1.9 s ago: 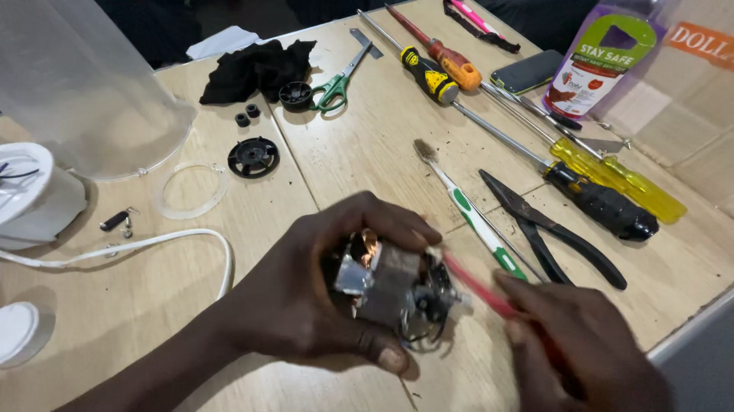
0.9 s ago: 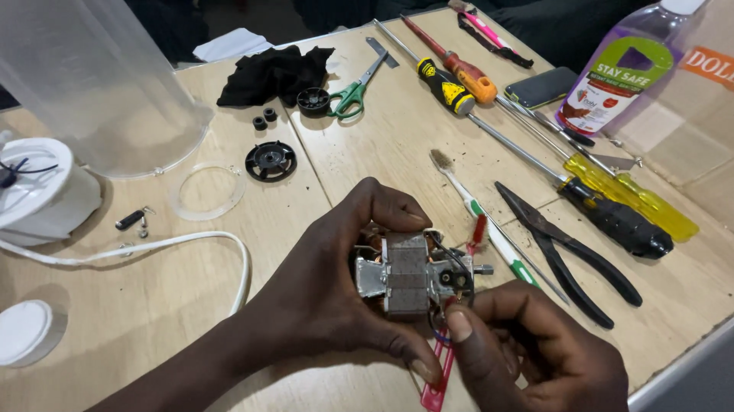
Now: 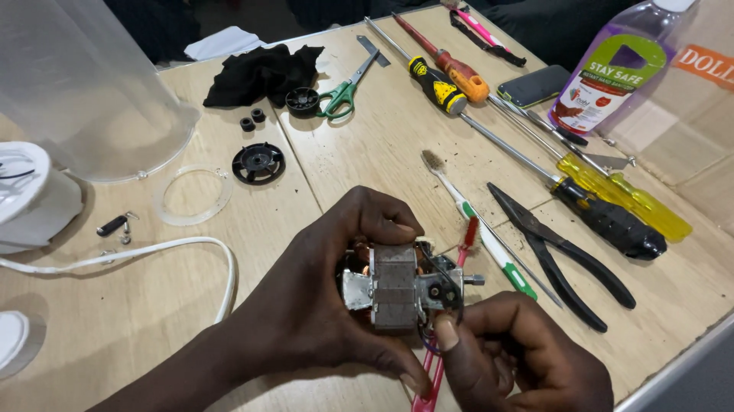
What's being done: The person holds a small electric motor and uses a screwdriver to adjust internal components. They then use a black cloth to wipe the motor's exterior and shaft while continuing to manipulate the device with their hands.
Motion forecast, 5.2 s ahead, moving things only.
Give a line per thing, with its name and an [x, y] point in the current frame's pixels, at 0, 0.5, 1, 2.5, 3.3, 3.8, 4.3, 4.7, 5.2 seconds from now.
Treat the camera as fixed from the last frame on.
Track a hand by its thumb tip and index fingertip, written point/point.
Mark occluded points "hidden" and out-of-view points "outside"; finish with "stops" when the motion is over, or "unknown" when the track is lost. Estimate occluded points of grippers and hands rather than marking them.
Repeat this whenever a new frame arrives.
small electric motor: [405, 286] [406, 307] [409, 322] [393, 322] stops
thin metal rod tool: [521, 264] [521, 264] [534, 280] [689, 352] [597, 372] [566, 386] [579, 390] [593, 394] [570, 408]
left hand: [411, 382]/[408, 246] [425, 373]/[412, 268] [444, 406]/[448, 295] [428, 357]/[424, 297] [430, 362]/[429, 289] [423, 355]/[425, 296] [420, 365]/[426, 301] [428, 369]/[423, 298] [423, 364]/[420, 293]
right hand: [439, 322]/[449, 342] [429, 349]/[466, 379] [559, 282]/[562, 275] [704, 365]/[658, 397] [548, 379]/[542, 352] outside/[539, 377] outside/[516, 371] [498, 382]/[507, 349] outside/[528, 366]

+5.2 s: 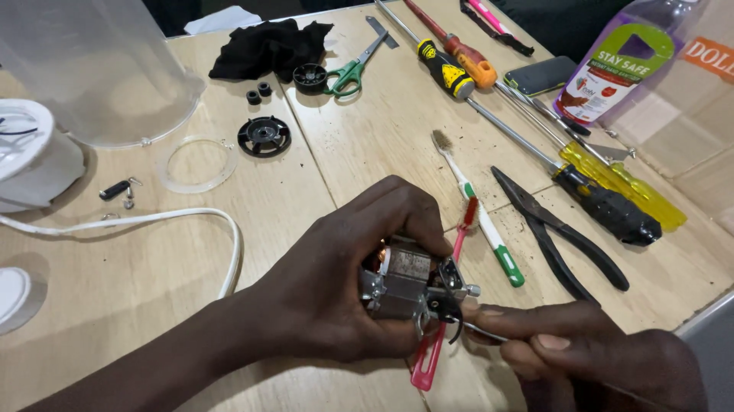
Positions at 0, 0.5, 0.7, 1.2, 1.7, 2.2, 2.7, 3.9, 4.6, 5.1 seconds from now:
small electric motor: [411, 282] [407, 281] [406, 284] [398, 272] [407, 263] [409, 272] [409, 273] [410, 265] [396, 255] [361, 257]
thin metal rod tool: [573, 370] [549, 371] [545, 373] [620, 372] [526, 335] [531, 322] [538, 325] [540, 294] [614, 300] [521, 267]
left hand: [437, 323]/[438, 256] [438, 328]/[433, 256] [441, 332]/[438, 260] [441, 297]/[441, 249] [444, 301]/[443, 244] [439, 323]/[451, 248] [443, 319]/[454, 247] [456, 317]/[445, 243] [427, 270]/[425, 228] [349, 150]/[393, 229]
right hand: [542, 392]/[534, 332] [534, 365]/[489, 325] [523, 358]/[468, 318] [592, 370]/[561, 363] [431, 311]/[441, 297] [457, 309]/[454, 318] [464, 305]/[453, 305] [482, 279]/[457, 303] [542, 270]/[529, 292] [433, 276]/[437, 243]

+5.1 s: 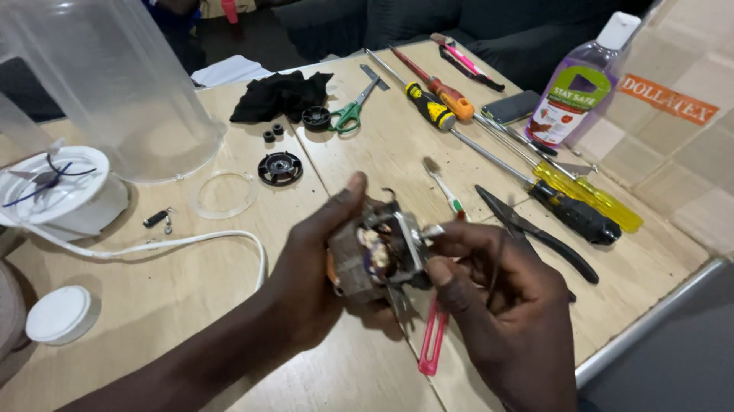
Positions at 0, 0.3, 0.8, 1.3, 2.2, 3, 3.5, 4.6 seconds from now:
small electric motor: [376, 254] [398, 264] [408, 275] [389, 258] [366, 271] [366, 248] [418, 246] [379, 235]
thin metal rod tool: [499, 254] [501, 249] [511, 260] [504, 283] [489, 258] [524, 273] [523, 282] [515, 298]
left hand: [363, 173]/[400, 231] [385, 184]/[427, 271] [411, 212]/[413, 250] [387, 191]/[420, 266] [350, 177]/[383, 259] [330, 167]/[415, 235] [399, 257]/[419, 238] [350, 183]/[418, 256]
right hand: [433, 266]/[434, 241] [452, 246]/[453, 269] [464, 253]/[461, 269] [418, 287]/[437, 296] [431, 268]/[428, 270] [479, 256]/[481, 243] [465, 259]/[459, 247] [454, 281]/[447, 247]

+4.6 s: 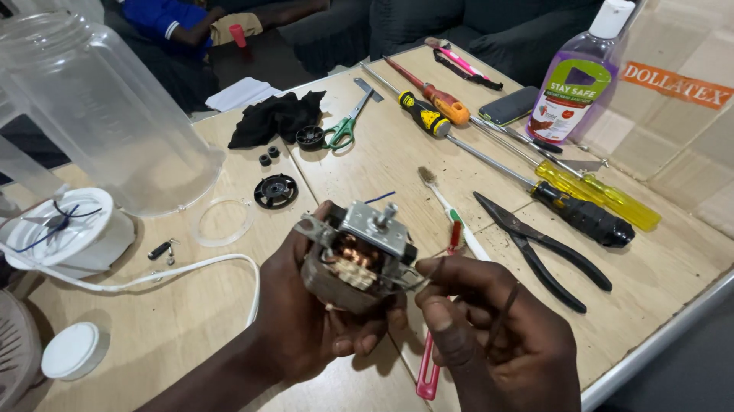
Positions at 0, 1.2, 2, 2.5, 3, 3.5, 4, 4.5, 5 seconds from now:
small electric motor: [358, 259] [348, 266] [348, 285] [339, 318] [355, 325] [347, 312] [376, 282] [413, 287] [423, 296]
thin metal rod tool: [500, 320] [481, 272] [507, 312] [484, 336] [494, 313] [568, 324] [502, 321] [528, 277] [522, 275]
left hand: [330, 206]/[400, 277] [353, 254]/[389, 298] [318, 196]/[364, 268] [295, 197]/[377, 282] [302, 206]/[378, 285] [305, 202]/[374, 272] [309, 208]/[375, 242] [368, 247]/[406, 255] [393, 275]/[410, 258]
right hand: [434, 305]/[429, 267] [395, 265]/[385, 250] [412, 296]/[429, 261] [425, 303]/[415, 349] [417, 319]/[424, 356] [487, 290]/[474, 325] [440, 309]/[424, 292] [459, 288]/[448, 286] [468, 284]/[449, 266]

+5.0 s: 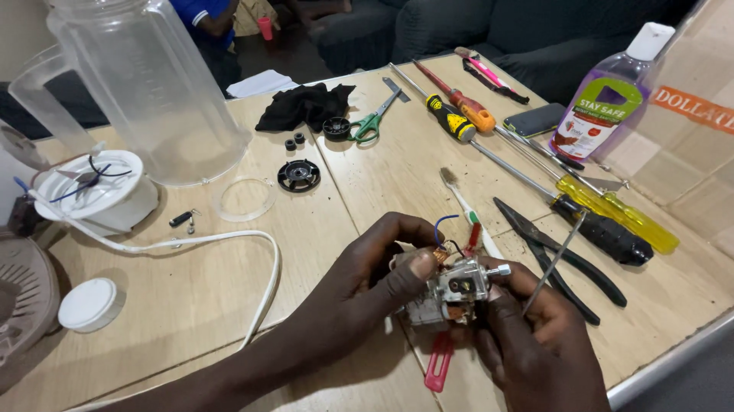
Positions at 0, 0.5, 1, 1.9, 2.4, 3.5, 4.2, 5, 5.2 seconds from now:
small electric motor: [445, 288] [444, 290] [446, 272] [444, 267] [429, 251] [424, 263] [435, 262] [433, 269] [435, 268]
thin metal rod tool: [542, 280] [530, 273] [547, 275] [560, 296] [623, 296] [563, 284] [586, 288] [569, 294] [568, 310]
left hand: [428, 259]/[440, 248] [435, 285]/[450, 241] [450, 304]/[446, 232] [455, 292]/[439, 240] [436, 270]/[431, 226] [434, 291]/[429, 244] [430, 286]/[445, 238] [459, 302]/[440, 234] [456, 305]/[443, 231]
right hand: [487, 284]/[469, 266] [476, 280]/[465, 256] [489, 278]/[487, 263] [489, 291]/[492, 285] [649, 279]/[561, 287] [547, 283]/[528, 274] [531, 288]/[512, 282] [512, 288]/[497, 277] [496, 305]/[479, 282]

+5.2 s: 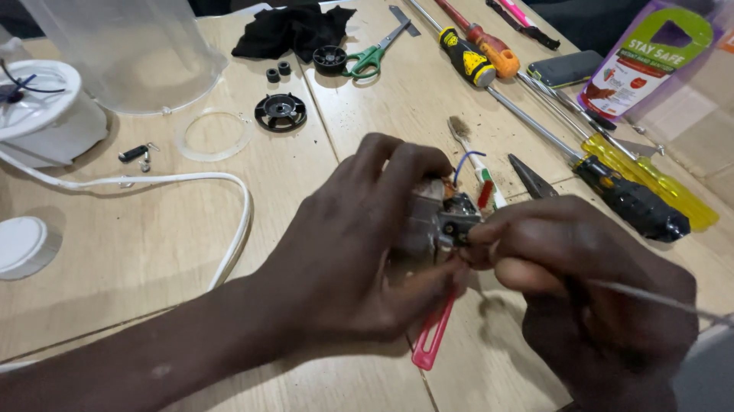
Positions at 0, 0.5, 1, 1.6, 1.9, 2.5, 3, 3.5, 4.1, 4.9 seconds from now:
small electric motor: [431, 222] [439, 208] [441, 200] [441, 194] [443, 196] [433, 206] [425, 208] [434, 217] [416, 189] [424, 191]
thin metal rod tool: [608, 285] [607, 171] [655, 184] [648, 185] [639, 187] [617, 179] [609, 188] [648, 187] [526, 195] [519, 199]
left hand: [453, 269]/[446, 176] [458, 247]/[445, 178] [443, 254]/[480, 207] [453, 239]/[480, 196] [445, 241]/[475, 194] [477, 235]/[469, 186] [445, 240]/[458, 186] [468, 240]/[465, 200] [452, 206]/[426, 177] [464, 226]/[435, 180]
right hand: [509, 272]/[488, 242] [558, 182]/[527, 194] [551, 184]/[546, 195] [522, 181]/[525, 190] [514, 187]/[533, 191] [506, 181]/[515, 181] [495, 187]/[513, 182] [602, 172]/[578, 181] [455, 203]/[466, 213] [467, 221]/[491, 233]

